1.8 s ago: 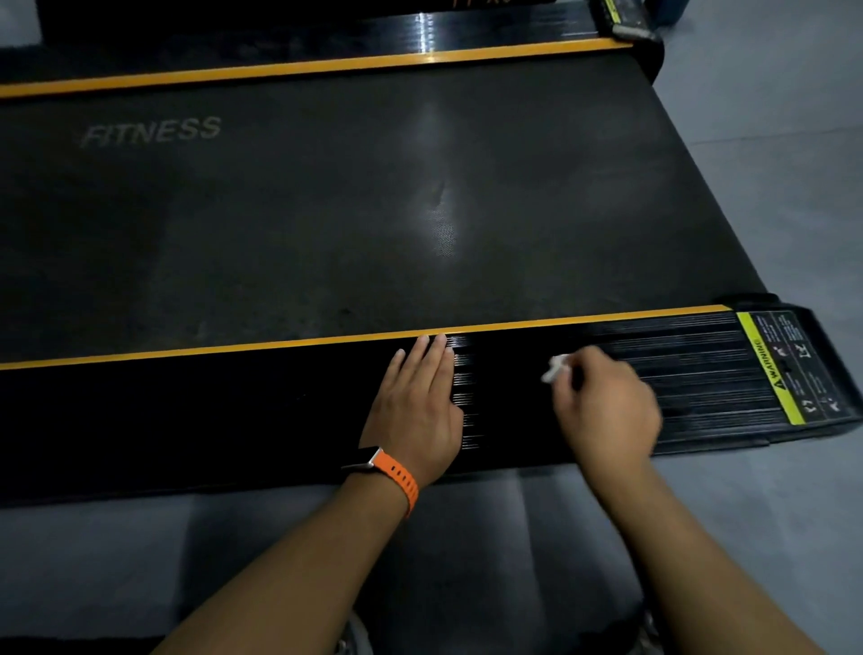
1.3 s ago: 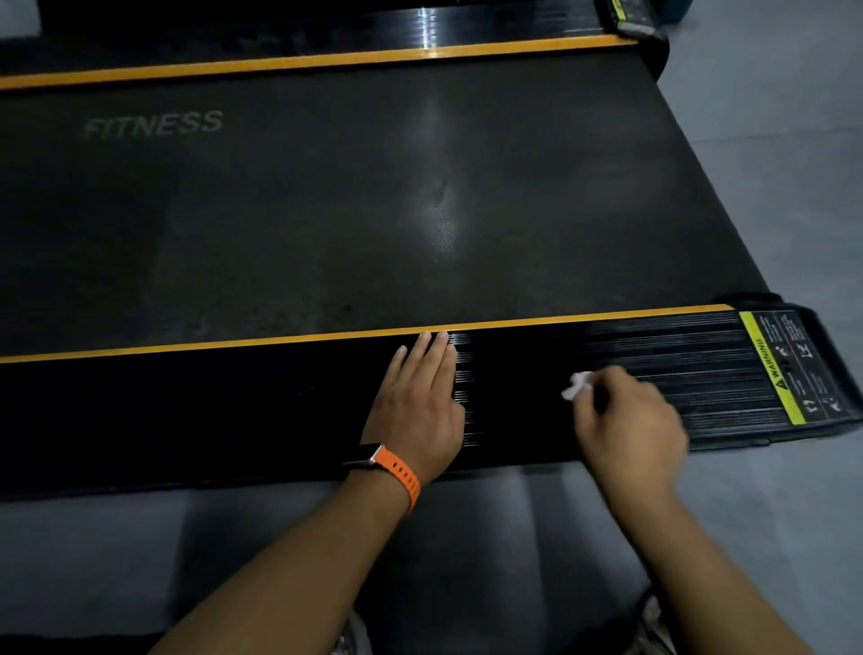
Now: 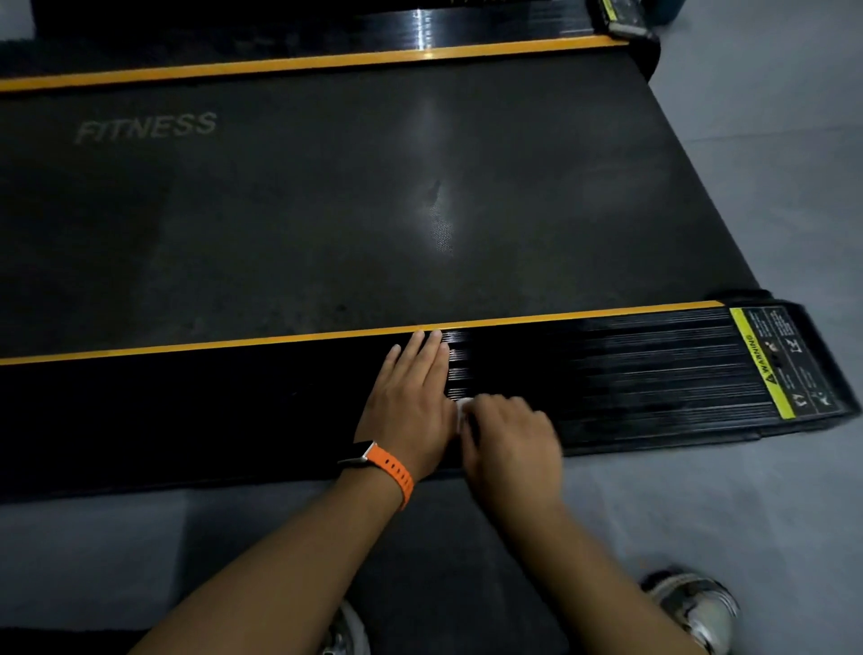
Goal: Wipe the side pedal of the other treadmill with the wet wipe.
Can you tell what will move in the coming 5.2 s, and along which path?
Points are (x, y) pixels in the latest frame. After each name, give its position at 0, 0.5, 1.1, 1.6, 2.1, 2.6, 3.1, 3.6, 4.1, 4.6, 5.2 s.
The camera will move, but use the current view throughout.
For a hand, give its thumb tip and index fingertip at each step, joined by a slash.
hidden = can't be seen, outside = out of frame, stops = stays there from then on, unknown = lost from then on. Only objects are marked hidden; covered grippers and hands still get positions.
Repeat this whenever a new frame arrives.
crumpled white wet wipe: (464, 411) (481, 411) (534, 424) (521, 428) (554, 423) (624, 418) (638, 414) (639, 415) (642, 397) (641, 390) (685, 374)
left hand: (445, 394)/(438, 348) (441, 394)/(438, 345) (440, 392)/(438, 345) (440, 392)/(437, 345) (463, 392)/(462, 347) (575, 397)/(567, 350) (572, 392)/(562, 342) stops
right hand: (479, 418)/(485, 426) (493, 425)/(501, 427) (548, 436)/(553, 440) (545, 437)/(553, 441) (563, 432)/(572, 437) (656, 424)/(655, 426) (651, 417)/(654, 423) (665, 424)/(676, 429) (651, 399)/(663, 412) (666, 398)/(674, 404) (688, 376)/(692, 386)

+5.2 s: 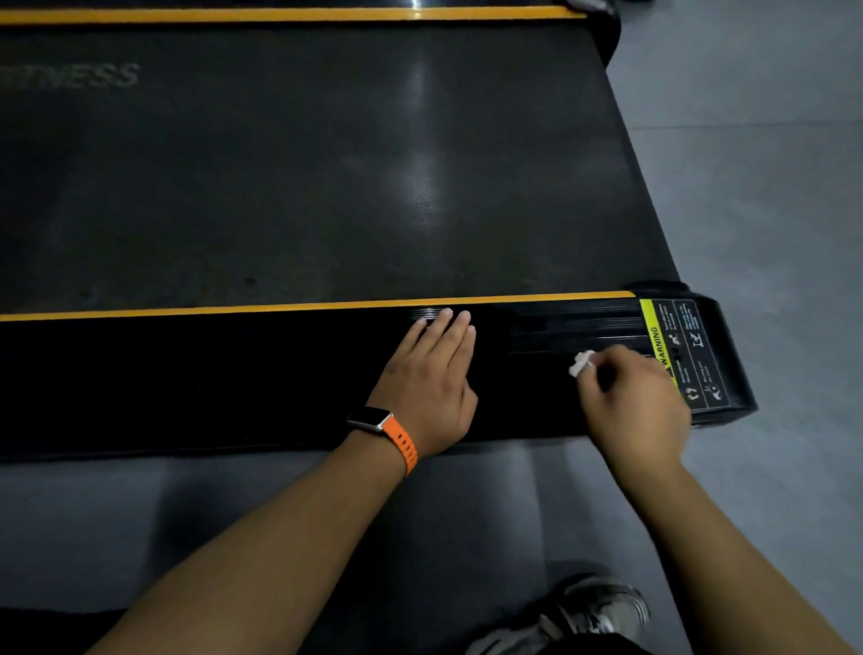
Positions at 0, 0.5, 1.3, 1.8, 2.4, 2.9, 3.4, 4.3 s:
crumpled white wet wipe: (581, 363) (573, 358) (523, 347) (516, 331) (572, 320) (549, 308) (566, 303) (644, 310)
left hand: (464, 378)/(463, 327) (464, 378)/(463, 328) (465, 380)/(464, 329) (464, 380)/(462, 327) (465, 380)/(463, 327) (465, 380)/(461, 327) (465, 378)/(463, 326) (482, 380)/(486, 329)
right hand: (584, 365)/(588, 375) (587, 364)/(591, 372) (528, 349)/(538, 361) (536, 333)/(544, 345) (570, 324)/(575, 335) (560, 309)/(565, 320) (570, 307)/(575, 317) (665, 326)/(669, 334)

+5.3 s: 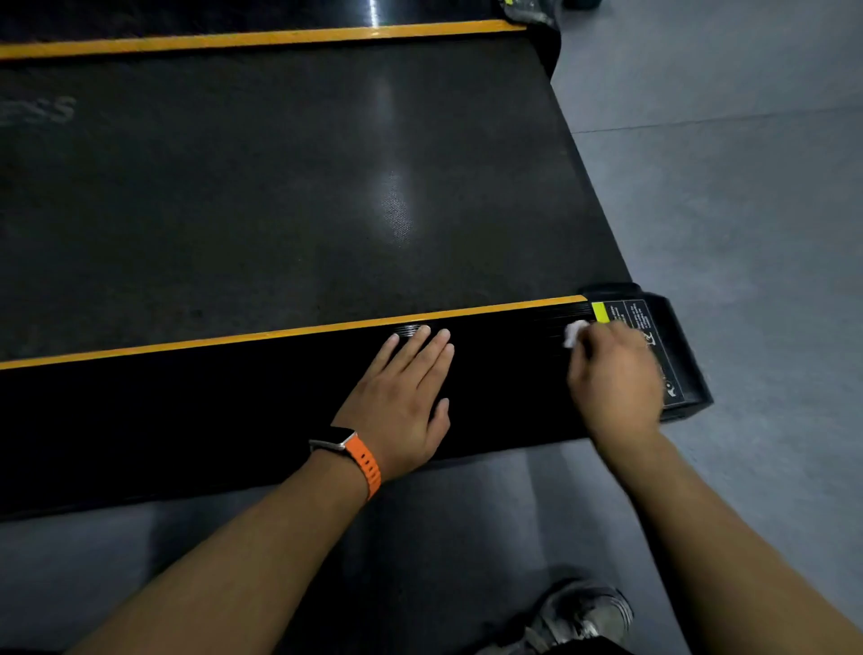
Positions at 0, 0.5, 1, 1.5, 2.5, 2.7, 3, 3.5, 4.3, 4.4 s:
crumpled white wet wipe: (576, 334) (576, 349) (523, 365) (538, 377) (531, 399) (616, 387) (580, 403) (588, 401) (521, 118) outside
left hand: (441, 398)/(443, 345) (442, 397)/(443, 344) (442, 397)/(443, 344) (442, 397)/(443, 343) (442, 396)/(443, 344) (441, 396)/(443, 344) (441, 396)/(443, 344) (443, 397)/(443, 344) (382, 163)/(371, 136) outside
right hand: (588, 341)/(593, 353) (575, 363)/(577, 370) (533, 372)/(532, 376) (556, 388)/(555, 392) (565, 408)/(557, 410) (620, 398)/(612, 401) (593, 414)/(583, 421) (595, 404)/(591, 412) (516, 60)/(522, 92) outside

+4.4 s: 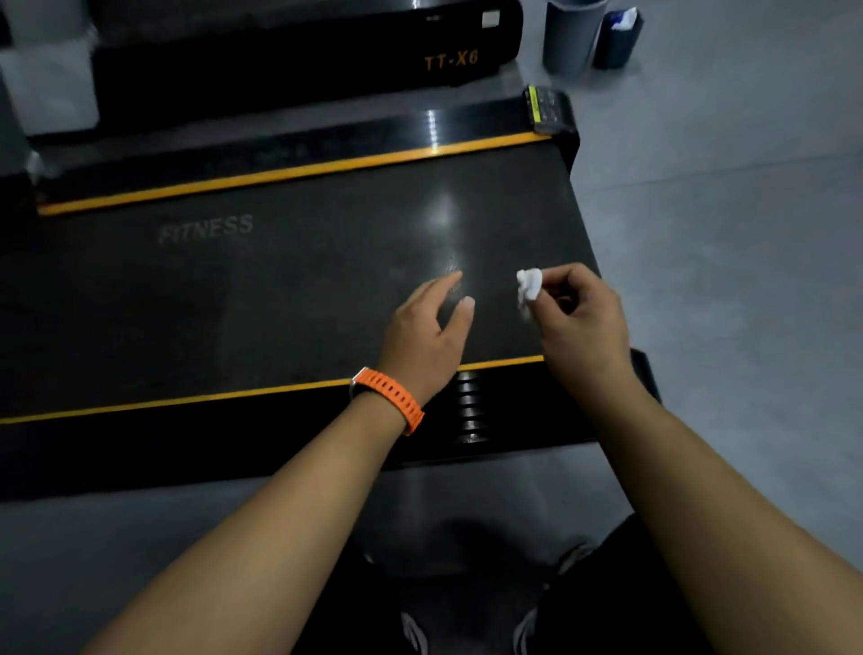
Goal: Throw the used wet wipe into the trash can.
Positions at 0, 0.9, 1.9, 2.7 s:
crumpled white wet wipe: (529, 289) hidden hidden outside

